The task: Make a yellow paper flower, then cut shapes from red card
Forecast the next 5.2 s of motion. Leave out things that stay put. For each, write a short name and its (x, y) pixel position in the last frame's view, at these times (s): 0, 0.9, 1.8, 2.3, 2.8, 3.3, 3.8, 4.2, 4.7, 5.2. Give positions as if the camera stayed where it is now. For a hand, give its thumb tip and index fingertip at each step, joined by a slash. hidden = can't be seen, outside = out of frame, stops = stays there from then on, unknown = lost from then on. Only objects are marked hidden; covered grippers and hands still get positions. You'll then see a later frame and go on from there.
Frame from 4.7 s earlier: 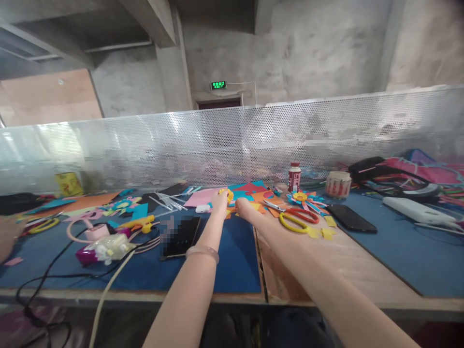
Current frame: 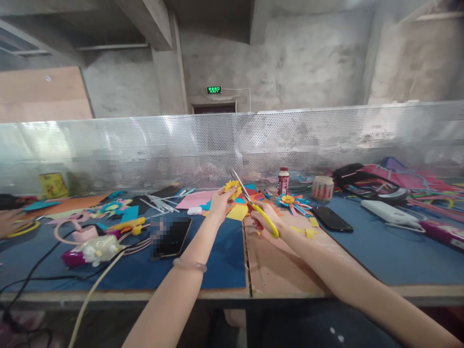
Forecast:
yellow paper flower: (233, 189) (231, 190) (231, 190) (230, 190) (231, 190) (231, 191) (251, 201) (258, 205) (262, 209) (267, 213)
large scissors with yellow and red handles: (255, 207) (255, 207) (255, 208) (256, 208) (257, 209) (257, 208) (288, 225) (298, 228) (308, 234) (317, 239)
left hand: (236, 188)/(236, 187) (234, 187)/(235, 186) (235, 188)/(235, 187) (235, 188)/(236, 187) (234, 189)/(234, 187) (233, 189)/(233, 187) (256, 199)/(256, 199) (262, 204)/(262, 204) (267, 209)/(267, 210) (271, 213)/(271, 213)
right hand: (250, 214)/(252, 217) (253, 215)/(255, 215) (290, 238)/(280, 216) (273, 228)/(266, 220) (259, 214)/(265, 221) (259, 217)/(264, 220) (285, 232)/(287, 234) (298, 239)/(301, 241) (307, 243)/(309, 245) (320, 249)/(320, 252)

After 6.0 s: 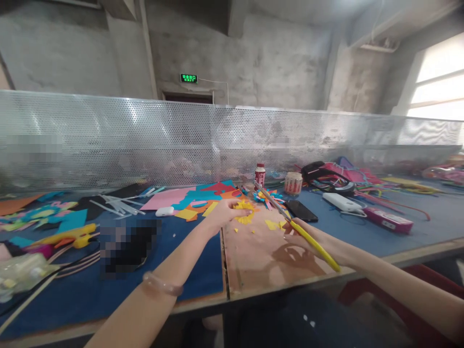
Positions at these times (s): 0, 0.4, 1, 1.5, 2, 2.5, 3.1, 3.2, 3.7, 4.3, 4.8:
right hand: (289, 238)/(285, 232) (285, 237)/(284, 231) (286, 233)/(284, 220) (284, 234)/(287, 223) (283, 234)/(283, 221) (280, 233)/(286, 233) (279, 233)/(285, 240) (279, 233)/(285, 240) (278, 232)/(283, 239) (278, 233)/(288, 241) (279, 234)/(289, 243)

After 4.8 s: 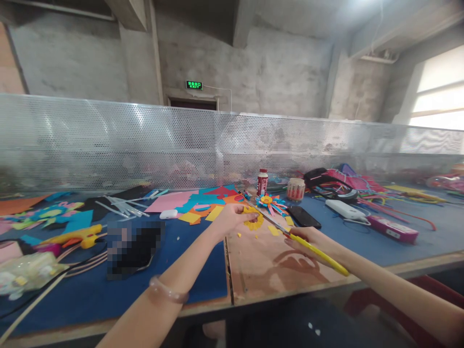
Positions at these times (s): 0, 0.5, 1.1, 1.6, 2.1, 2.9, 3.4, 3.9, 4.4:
yellow paper flower: (253, 217) (253, 218) (252, 219) (250, 215) (247, 213) (244, 203) stops
large scissors with yellow and red handles: (291, 236) (293, 237) (293, 238) (295, 235) (292, 230) (286, 232) (283, 230) stops
left hand: (257, 216)/(256, 217) (257, 218)/(257, 219) (257, 220)/(255, 220) (255, 216)/(247, 214) (254, 215)/(251, 208) (250, 203)/(245, 201) (247, 200)/(243, 198) (246, 200)/(242, 197) (249, 204)/(245, 200)
right hand: (284, 240)/(293, 249) (286, 243)/(299, 251) (288, 244)/(298, 252) (289, 242)/(297, 247) (287, 241)/(289, 238) (280, 241)/(283, 248) (278, 240)/(281, 244) (275, 240)/(281, 250) (275, 238)/(281, 250)

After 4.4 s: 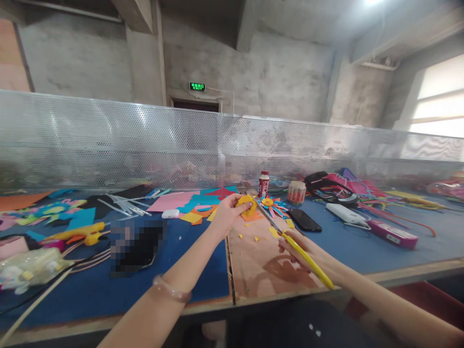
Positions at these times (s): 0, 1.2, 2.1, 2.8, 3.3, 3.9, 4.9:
right hand: (278, 240)/(283, 252) (277, 240)/(284, 251) (281, 243)/(290, 257) (288, 249)/(284, 249) unknown

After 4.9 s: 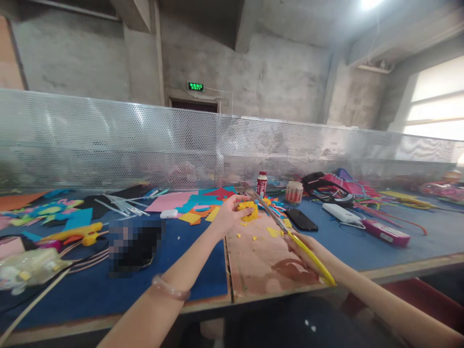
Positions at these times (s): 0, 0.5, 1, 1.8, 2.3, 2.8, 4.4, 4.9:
yellow paper flower: (248, 210) (206, 186) (204, 196) (207, 202) (210, 207) (209, 205) (212, 208) (211, 205)
large scissors with yellow and red handles: (289, 233) (242, 221) (197, 235) (204, 235) stops
left hand: (254, 211)/(249, 200) (209, 184)/(205, 185) (209, 193)/(205, 192) (209, 201)/(207, 199) (209, 208)/(208, 205) (209, 207)/(208, 204) (213, 210)/(214, 207) (211, 203)/(210, 202)
right hand: (283, 236)/(289, 249) (239, 219)/(251, 226) (192, 223)/(195, 221) (306, 216)/(306, 220) (314, 214)/(307, 217) (312, 215)/(306, 218) unknown

